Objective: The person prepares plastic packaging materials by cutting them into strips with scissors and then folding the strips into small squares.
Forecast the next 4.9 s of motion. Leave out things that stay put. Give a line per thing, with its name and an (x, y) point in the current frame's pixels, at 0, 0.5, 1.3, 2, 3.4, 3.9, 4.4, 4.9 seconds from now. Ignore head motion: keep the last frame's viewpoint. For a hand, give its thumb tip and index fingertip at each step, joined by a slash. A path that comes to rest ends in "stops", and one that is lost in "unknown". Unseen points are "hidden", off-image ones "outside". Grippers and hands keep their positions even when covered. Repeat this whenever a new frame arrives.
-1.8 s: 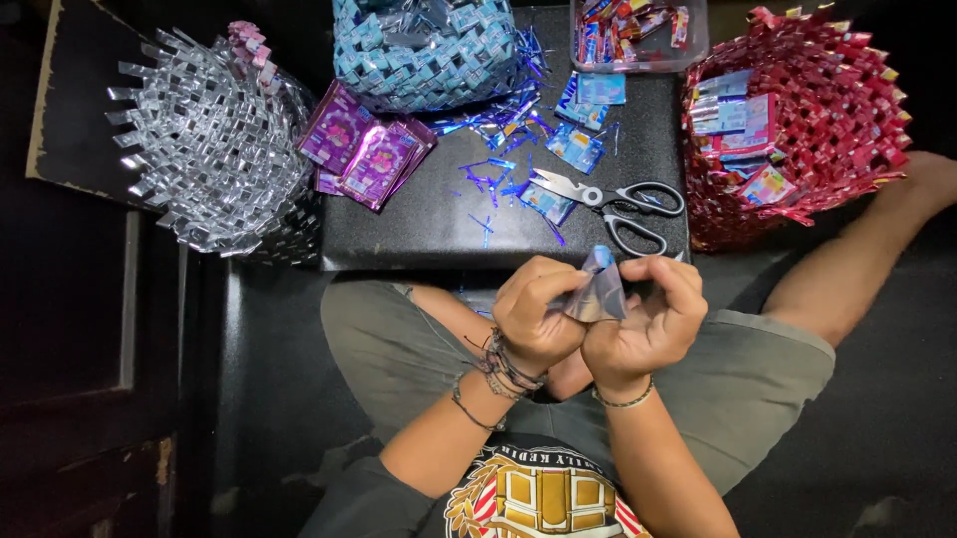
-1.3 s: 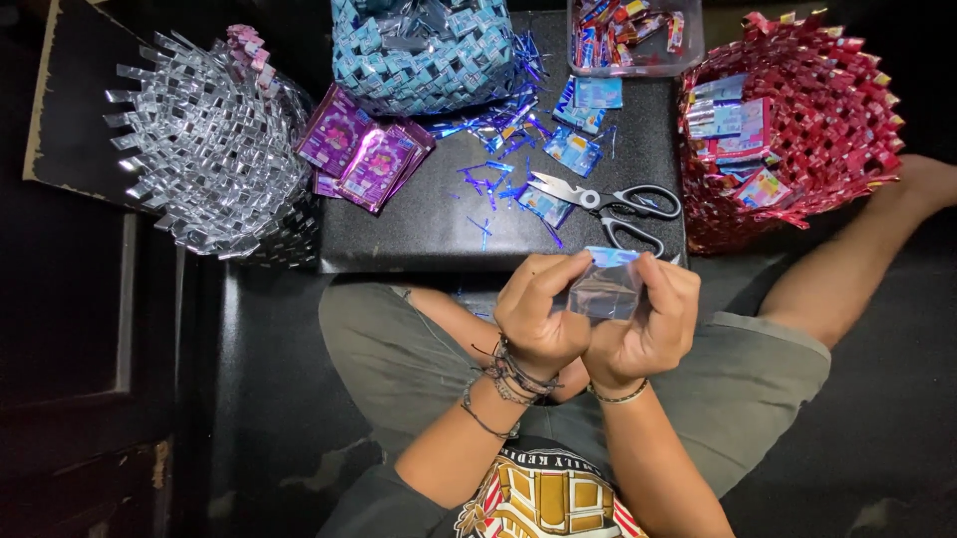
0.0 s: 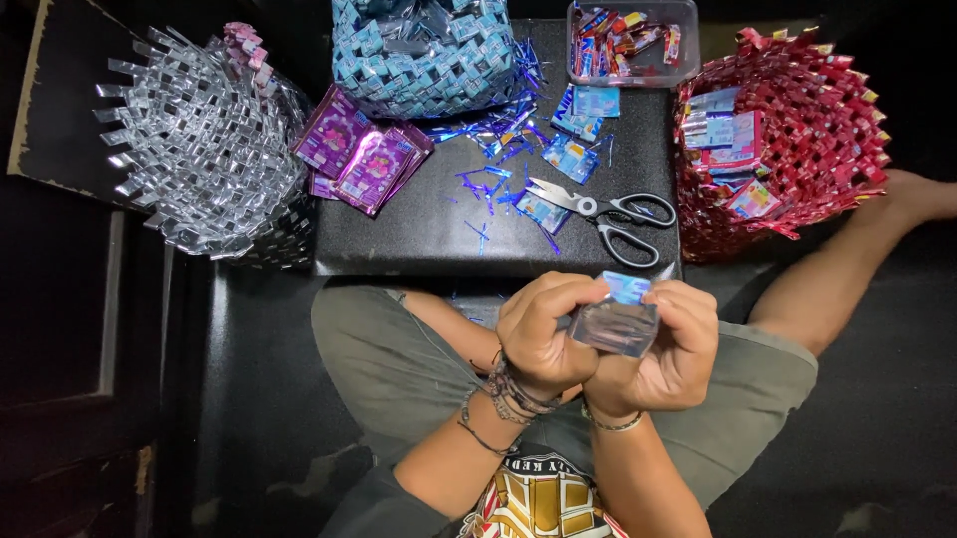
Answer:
silver and blue foil sachet wrapper: (618, 315) (631, 346) (641, 358) (629, 344) (586, 297) (590, 277) (598, 275) (587, 258)
left hand: (589, 293)/(609, 281) (624, 330)/(635, 324) (612, 357)/(616, 338) (591, 337)/(585, 330) (551, 292)/(549, 289) (561, 291)/(580, 258) (577, 283)/(570, 275) (581, 280)/(571, 274)
right hand: (648, 296)/(654, 292) (645, 330)/(652, 316) (640, 343)/(665, 343) (657, 358)/(664, 351) (633, 303)/(624, 300) (633, 291)/(622, 277) (647, 274)/(630, 268) (596, 282)/(600, 271)

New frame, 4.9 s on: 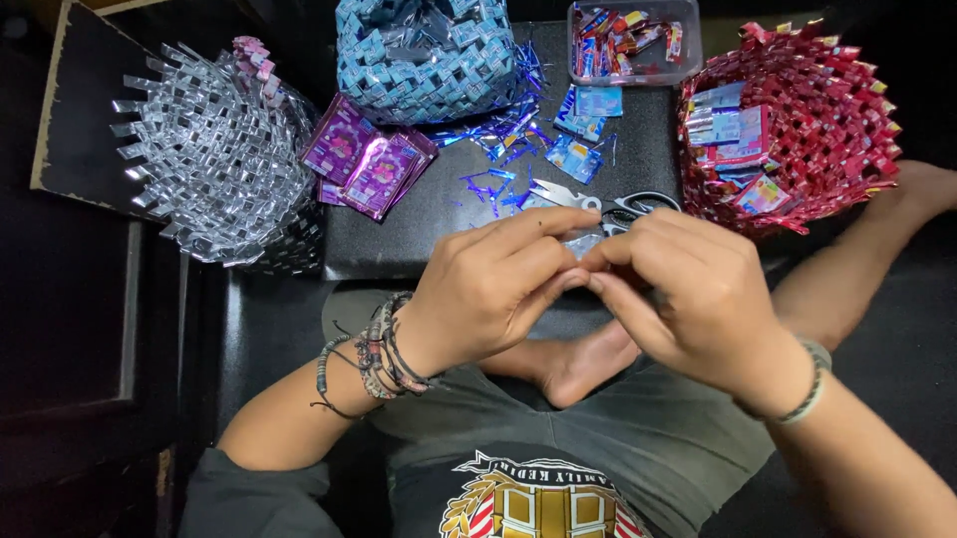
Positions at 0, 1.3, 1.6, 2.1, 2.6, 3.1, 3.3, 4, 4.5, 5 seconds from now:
silver and blue foil sachet wrapper: (583, 251) (584, 218) (598, 207) (592, 211) (583, 224) (583, 219) (585, 222) (585, 234) (581, 222) (570, 211)
left hand: (578, 273)/(568, 268) (583, 230)/(578, 164) (586, 215)/(587, 200) (574, 201)/(577, 190) (555, 218)/(557, 210) (557, 243)/(542, 187) (576, 245)/(572, 221) (560, 221)/(568, 230) (558, 219)/(562, 229) (543, 205)/(542, 184)
right hand: (594, 276)/(596, 264) (631, 229)/(639, 204) (616, 226)/(619, 182) (609, 199)/(600, 198) (605, 213)/(596, 207) (594, 240)/(612, 221) (598, 239)/(607, 222) (606, 219)/(602, 233) (633, 217)/(604, 213) (591, 209)/(593, 181)

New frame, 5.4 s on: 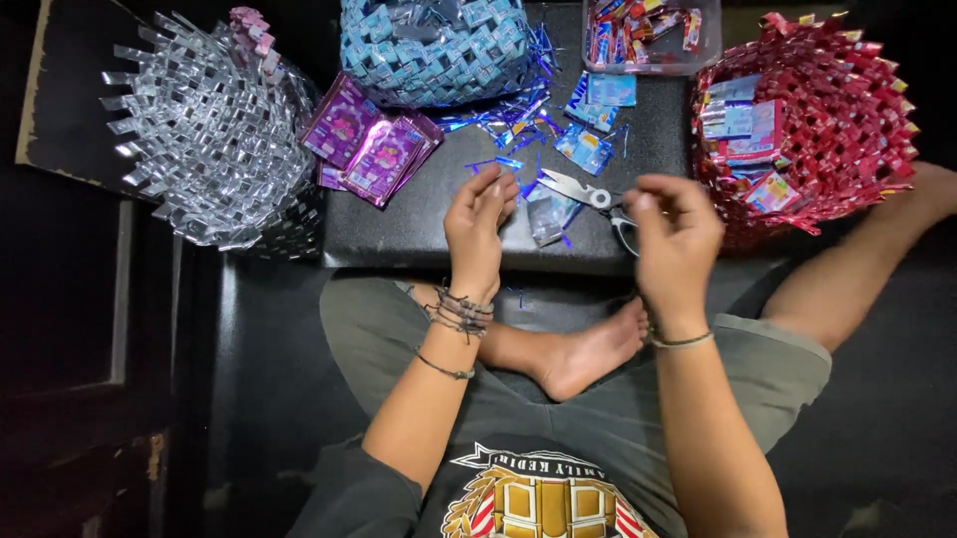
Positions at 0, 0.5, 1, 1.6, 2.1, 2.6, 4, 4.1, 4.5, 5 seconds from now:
silver and blue foil sachet wrapper: (546, 221) (540, 225) (579, 225) (583, 246) (587, 244) (585, 239) (594, 263) stops
left hand: (497, 188)/(497, 170) (499, 210)/(496, 197) (543, 235)/(549, 187) (559, 242)/(560, 229) (564, 236)/(565, 231) (556, 231)/(554, 224) (578, 258)/(580, 227) (581, 258)/(583, 228) (580, 253)/(585, 227) (581, 254)/(591, 231)
right hand: (644, 199)/(641, 184) (527, 249)/(547, 213) (594, 226)/(582, 196) (572, 255)/(573, 232) (605, 243)/(607, 232) (614, 233)/(630, 213) (612, 255)/(611, 248) (607, 256)/(607, 246) (611, 241)/(608, 243) (606, 248)/(600, 251)

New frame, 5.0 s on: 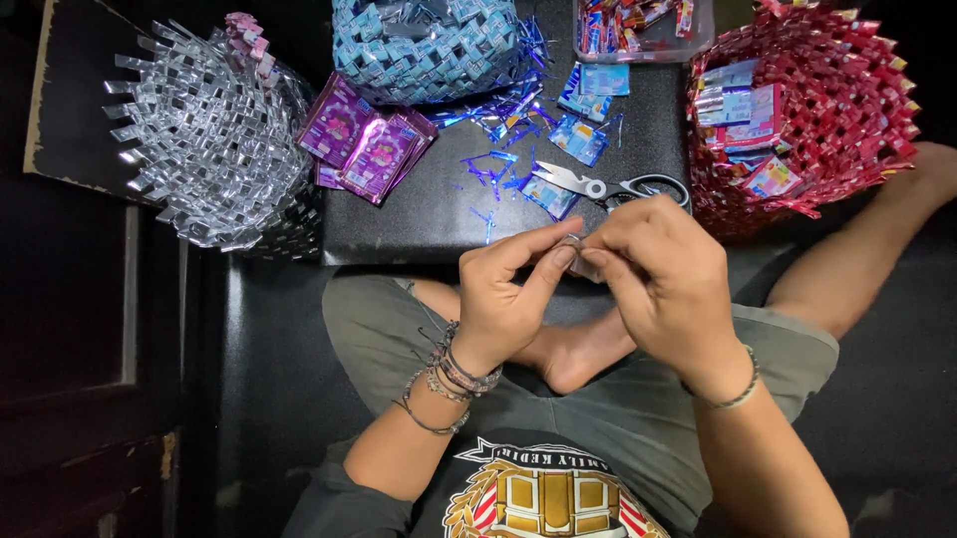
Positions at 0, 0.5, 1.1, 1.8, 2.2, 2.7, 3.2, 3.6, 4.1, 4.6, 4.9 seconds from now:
silver and blue foil sachet wrapper: (579, 256) (589, 250) (596, 267) (605, 254) (610, 249) (605, 249) (598, 243) (585, 263) (604, 271) (582, 257) (583, 256)
left hand: (567, 247)/(575, 223) (563, 242)/(565, 203) (580, 245)/(595, 247) (591, 242)/(595, 230) (601, 246)/(598, 222) (582, 235)/(590, 227) (564, 228)/(576, 222) (586, 264)/(588, 248) (583, 282)/(580, 274) (567, 297)/(552, 206) (579, 262)/(574, 256)
right hand: (591, 240)/(585, 243) (602, 252)/(606, 229) (607, 258)/(606, 247) (621, 249)/(633, 243) (613, 242)/(619, 233) (628, 241)/(626, 239) (664, 220)/(632, 221) (604, 251)/(612, 250) (603, 283)/(618, 274) (602, 272)/(610, 271) (604, 274)/(629, 269)

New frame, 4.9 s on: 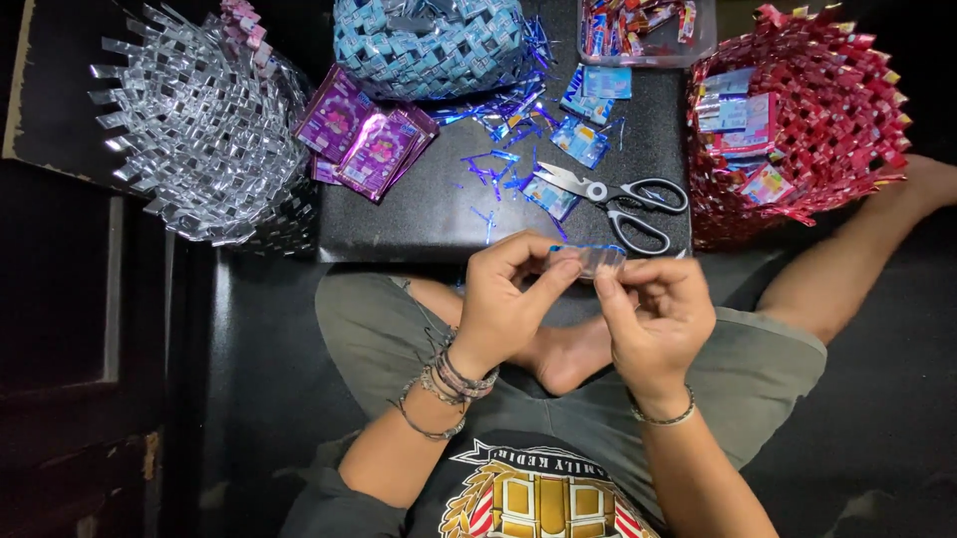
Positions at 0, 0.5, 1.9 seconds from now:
silver and blue foil sachet wrapper: (586, 260) (586, 253) (614, 252)
left hand: (582, 266)/(577, 260) (569, 250)/(576, 237) (599, 266)/(605, 245)
right hand: (605, 278)/(630, 274) (599, 254)/(593, 236) (631, 268)/(621, 252)

